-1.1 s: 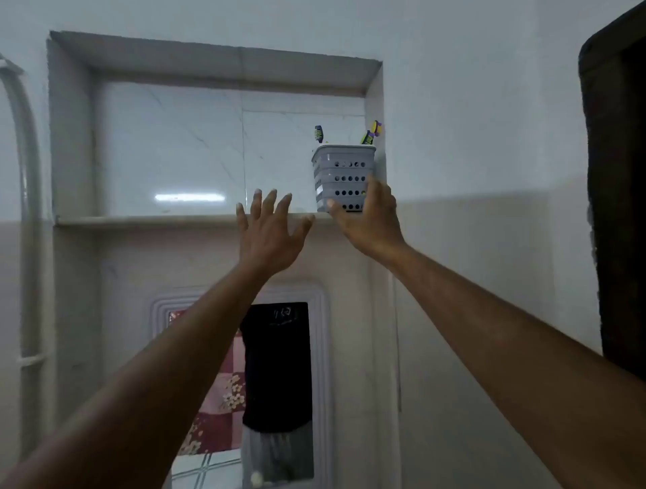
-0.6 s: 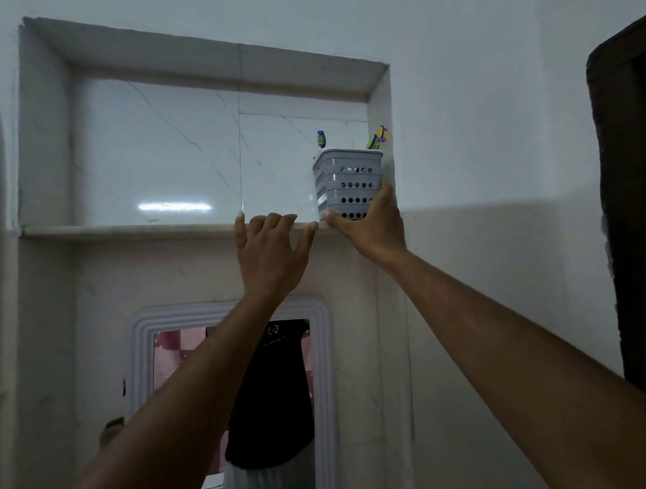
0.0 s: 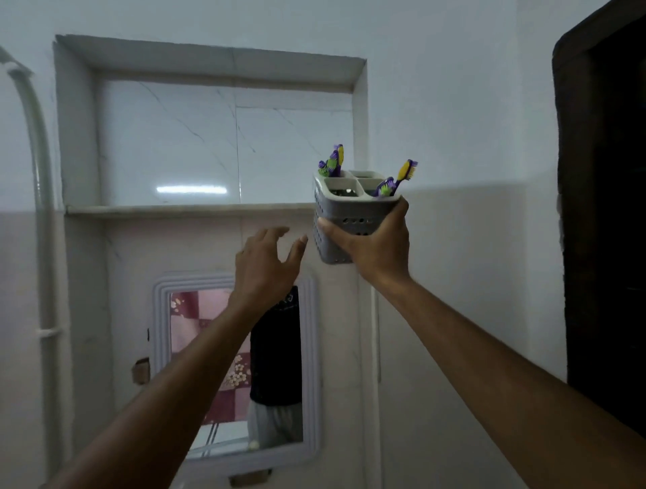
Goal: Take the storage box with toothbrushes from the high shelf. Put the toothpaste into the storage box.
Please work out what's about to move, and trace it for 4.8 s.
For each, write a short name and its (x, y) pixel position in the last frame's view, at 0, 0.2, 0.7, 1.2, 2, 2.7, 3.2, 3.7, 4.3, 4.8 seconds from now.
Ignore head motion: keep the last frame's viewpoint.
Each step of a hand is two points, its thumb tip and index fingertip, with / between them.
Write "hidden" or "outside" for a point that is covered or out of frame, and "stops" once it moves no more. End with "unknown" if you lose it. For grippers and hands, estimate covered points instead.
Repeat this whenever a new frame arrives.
gray perforated storage box with toothbrushes: (353, 217) (356, 288) outside outside outside outside outside outside outside outside
left hand: (304, 237)/(288, 229) (304, 300)/(290, 293) outside outside outside outside outside outside outside outside
right hand: (320, 221)/(380, 194) (324, 297)/(382, 261) outside/(359, 462) outside outside outside outside outside outside outside

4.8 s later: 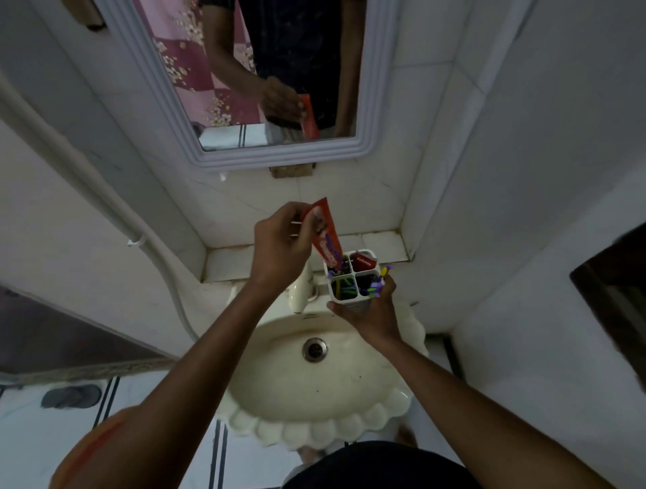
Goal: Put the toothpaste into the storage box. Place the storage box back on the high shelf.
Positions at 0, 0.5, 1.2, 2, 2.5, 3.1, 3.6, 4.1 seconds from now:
gray perforated storage box with toothbrushes: (353, 279) (357, 282) (356, 280) (399, 153) hidden hidden hidden hidden
red and purple toothpaste tube with white cap: (362, 262) (365, 266) (364, 264) (416, 89) hidden hidden hidden hidden
orange-red toothpaste tube: (325, 234) (346, 288) (344, 286) (385, 94) hidden hidden hidden hidden
left hand: (313, 212)/(314, 213) (333, 267)/(332, 268) (336, 256)/(335, 262) (325, 119)/(309, 102) outside unknown
right hand: (328, 304)/(376, 271) (331, 306)/(376, 281) (323, 300)/(381, 272) (367, 135)/(432, 113) unknown

